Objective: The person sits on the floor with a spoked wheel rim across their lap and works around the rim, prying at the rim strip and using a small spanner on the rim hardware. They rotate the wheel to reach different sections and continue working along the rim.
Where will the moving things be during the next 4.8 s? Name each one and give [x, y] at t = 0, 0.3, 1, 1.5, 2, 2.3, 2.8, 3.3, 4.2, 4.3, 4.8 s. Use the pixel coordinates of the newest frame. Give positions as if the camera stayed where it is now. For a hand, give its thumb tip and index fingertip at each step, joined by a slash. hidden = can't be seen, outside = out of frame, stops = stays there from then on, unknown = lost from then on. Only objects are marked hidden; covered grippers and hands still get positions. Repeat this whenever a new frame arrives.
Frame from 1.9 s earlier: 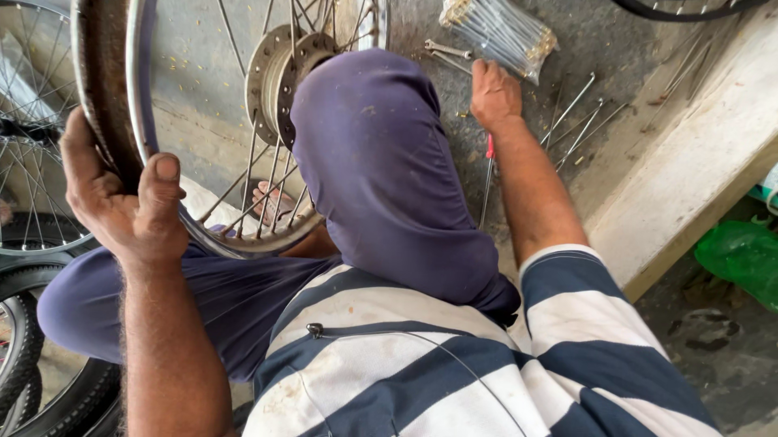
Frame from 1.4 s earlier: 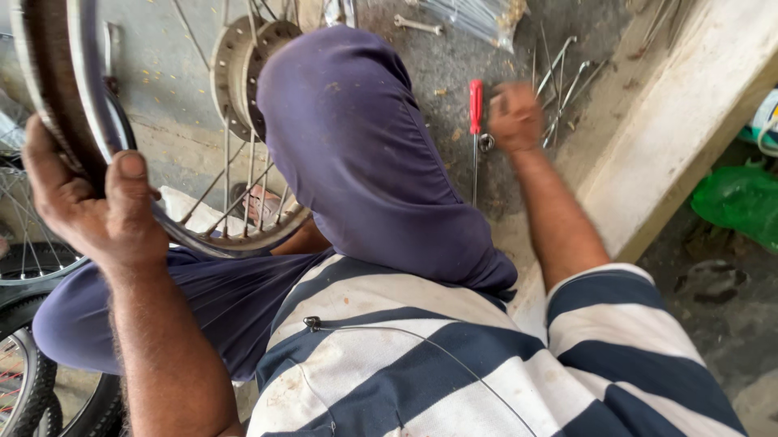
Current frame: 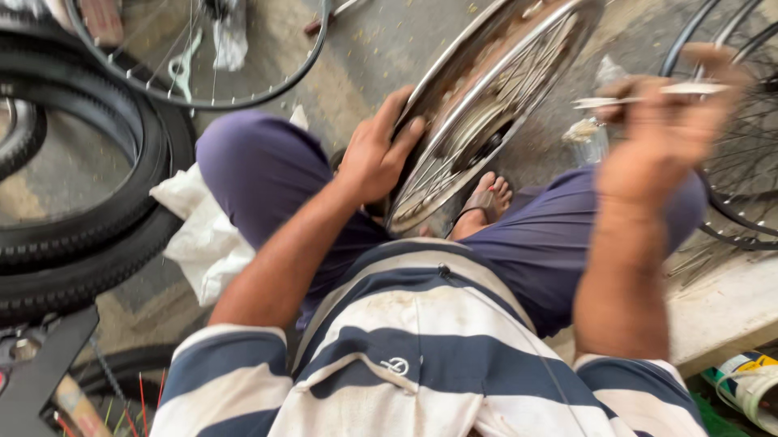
chrome spoked wheel with drum hub: [486, 112] [453, 111] [423, 100] [415, 98] [414, 87] [412, 84] [411, 72] [421, 74] [420, 89] stops
small steel spanner: [650, 95] [472, 149] [373, 121] [358, 125] hidden hidden hidden hidden [366, 108] [365, 127] [348, 140]
left hand: [416, 123]/[412, 89] [412, 76]/[408, 52] [334, 37]/[339, 55] [331, 42]/[334, 59] [354, 40]/[340, 49] [347, 39]/[335, 51] [364, 41]/[342, 28] [378, 53]/[351, 31] [362, 44]/[339, 46] [358, 45]/[338, 48] [355, 44]/[338, 44]
right hand: [661, 90]/[682, 75] [478, 136]/[478, 126] [371, 121]/[371, 112] [352, 123]/[351, 114] [375, 57]/[362, 68] [361, 55]/[351, 71] [322, 37]/[313, 40] [323, 76]/[326, 68] [363, 98]/[364, 96] [363, 125]/[363, 114] [346, 162]/[349, 140]

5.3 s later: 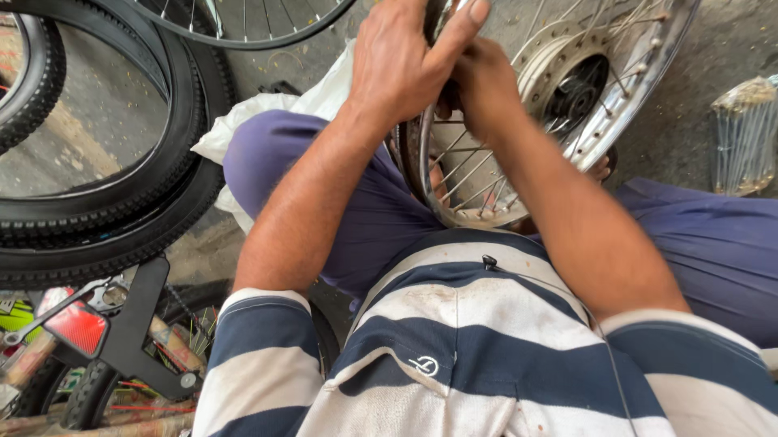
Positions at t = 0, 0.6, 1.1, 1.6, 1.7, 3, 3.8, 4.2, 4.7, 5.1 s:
small steel spanner: [443, 138] [465, 133] [457, 133] hidden hidden [461, 110] [497, 90] [468, 128] stops
left hand: [478, 9]/outside [466, 0]/outside [471, 5]/[438, 3] [490, 21]/outside [493, 16]/outside [480, 9]/outside [487, 7]/outside [485, 10]/outside [501, 15]/outside [489, 11]/outside
right hand: [441, 38]/[430, 56] [460, 128]/[457, 122] [459, 144]/[456, 127] [423, 43]/[412, 67] [426, 38]/[413, 53] [474, 101]/[456, 99] [481, 81]/[498, 59] [460, 124]/[466, 112] [397, 63]/[399, 75] [476, 120]/[477, 112]

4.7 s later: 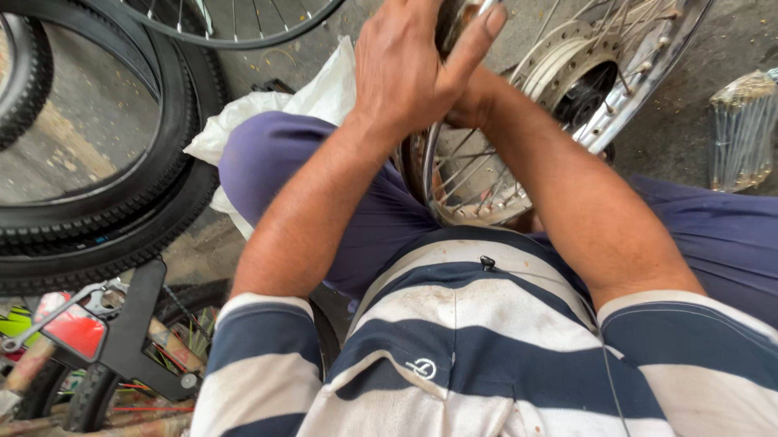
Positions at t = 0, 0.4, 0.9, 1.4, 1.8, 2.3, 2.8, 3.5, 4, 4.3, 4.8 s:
chrome spoked wheel with drum hub: [562, 75] [558, 83] [577, 79] [565, 89] [571, 83] [576, 83] [578, 87] [572, 88] [557, 87] stops
small steel spanner: [464, 131] [465, 130] [468, 133] [472, 136] hidden hidden hidden [498, 98] [439, 158] [435, 146] [434, 145]
left hand: [496, 20]/outside [483, 15]/outside [503, 26]/[472, 1] [483, 18]/outside [499, 27]/outside [498, 28]/[471, 1] [503, 33]/[475, 1] [492, 21]/outside [476, 6]/outside [475, 9]/[436, 4] [474, 10]/[436, 8]
right hand: [390, 67]/[393, 79] [472, 125]/[473, 116] [411, 63]/[410, 86] [480, 128]/[474, 118] [442, 56]/[435, 75] [406, 72]/[399, 84] [396, 138]/[383, 135] [473, 100]/[484, 83] [435, 182]/[438, 165] stops

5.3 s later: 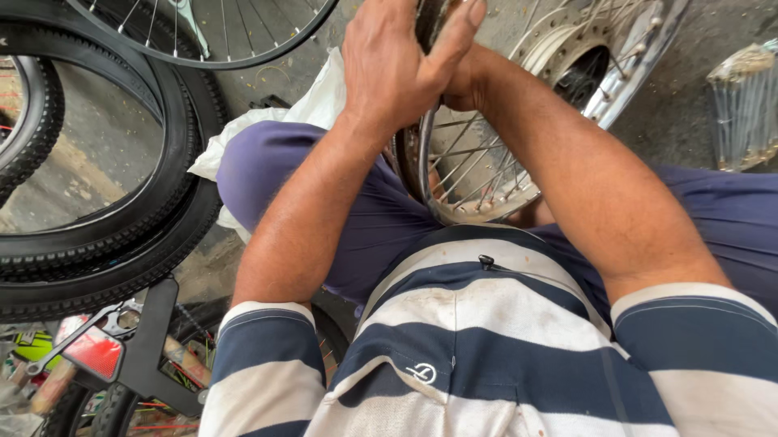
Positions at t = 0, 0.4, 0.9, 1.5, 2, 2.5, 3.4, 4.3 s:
chrome spoked wheel with drum hub: [557, 63] [541, 72] [539, 75] [561, 63] [544, 75] [556, 73] [546, 79] [549, 76]
small steel spanner: [449, 131] [478, 122] [423, 138] [435, 143] [446, 148] [469, 87] [431, 142] [459, 146]
left hand: [476, 13]/outside [448, 2]/outside [444, 3]/outside [480, 12]/outside [451, 4]/outside [467, 15]/outside [456, 6]/outside [465, 3]/outside
right hand: [373, 58]/[364, 66] [463, 109]/[470, 96] [420, 172]/[429, 161] [372, 44]/[361, 51] [439, 157]/[453, 146] [462, 64]/[451, 53] [427, 175]/[444, 162] [460, 142]/[467, 130]

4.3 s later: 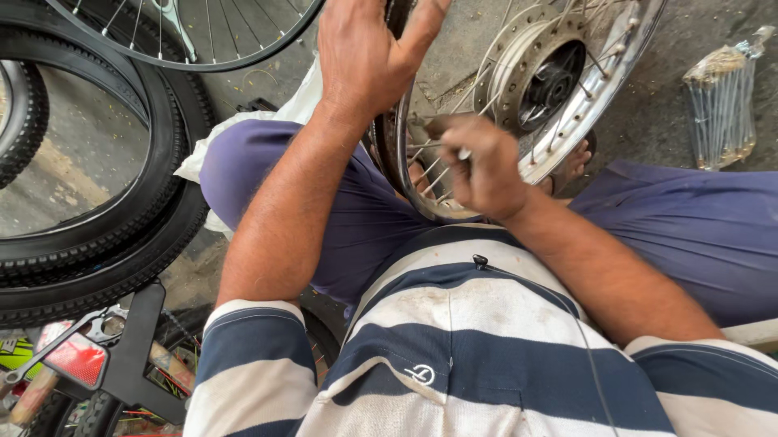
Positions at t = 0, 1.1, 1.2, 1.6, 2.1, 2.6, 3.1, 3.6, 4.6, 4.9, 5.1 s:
chrome spoked wheel with drum hub: [526, 70] [529, 73] [528, 74] [535, 67] [535, 71] [529, 77] [537, 58] [528, 79] [543, 71] [529, 83] [530, 83]
small steel spanner: [442, 141] [442, 146] [423, 152] [450, 70] [482, 95] [423, 142] [436, 139] [449, 136] [483, 39] [435, 154] [421, 147]
left hand: outside [448, 2]/outside [445, 4]/outside [456, 14]/outside [444, 7]/outside [444, 6]/outside [464, 19]/outside [447, 10]/outside [455, 13]/outside [444, 8]/outside [444, 8]/[407, 6]
right hand: [443, 137]/[449, 125] [442, 137]/[448, 126] [429, 164]/[438, 155] [421, 86]/[428, 77] [468, 80]/[467, 72] [422, 168]/[439, 155] [395, 66]/[390, 80] [441, 119]/[443, 104] [465, 44]/[463, 23] [432, 173]/[444, 162] [418, 184]/[427, 172]

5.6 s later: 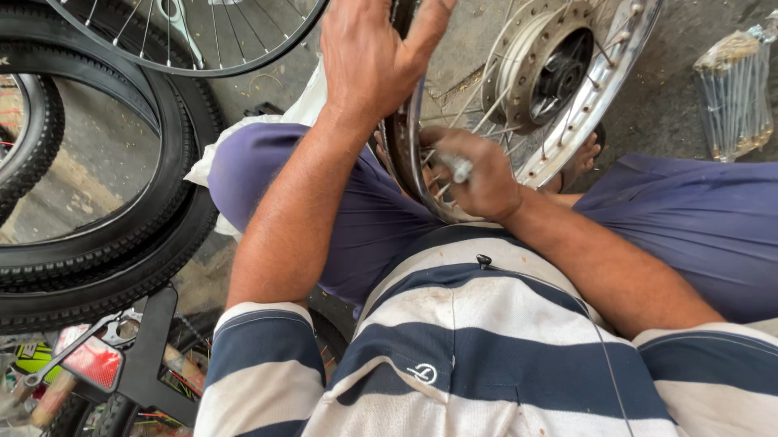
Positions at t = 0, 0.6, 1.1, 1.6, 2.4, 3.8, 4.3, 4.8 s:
chrome spoked wheel with drum hub: [532, 66] [536, 54] [533, 67] [544, 60] [532, 67] [533, 70] [547, 52] [536, 70]
small steel spanner: [447, 158] [443, 147] [439, 138] [432, 138] [421, 138] [437, 143] stops
right hand: [432, 161]/[447, 130] outside/[399, 25] [432, 147]/[447, 125] [377, 58]/[366, 56] [423, 171]/[436, 156] [436, 151]/[443, 139] [381, 33]/[367, 32] [441, 150]/[450, 136]

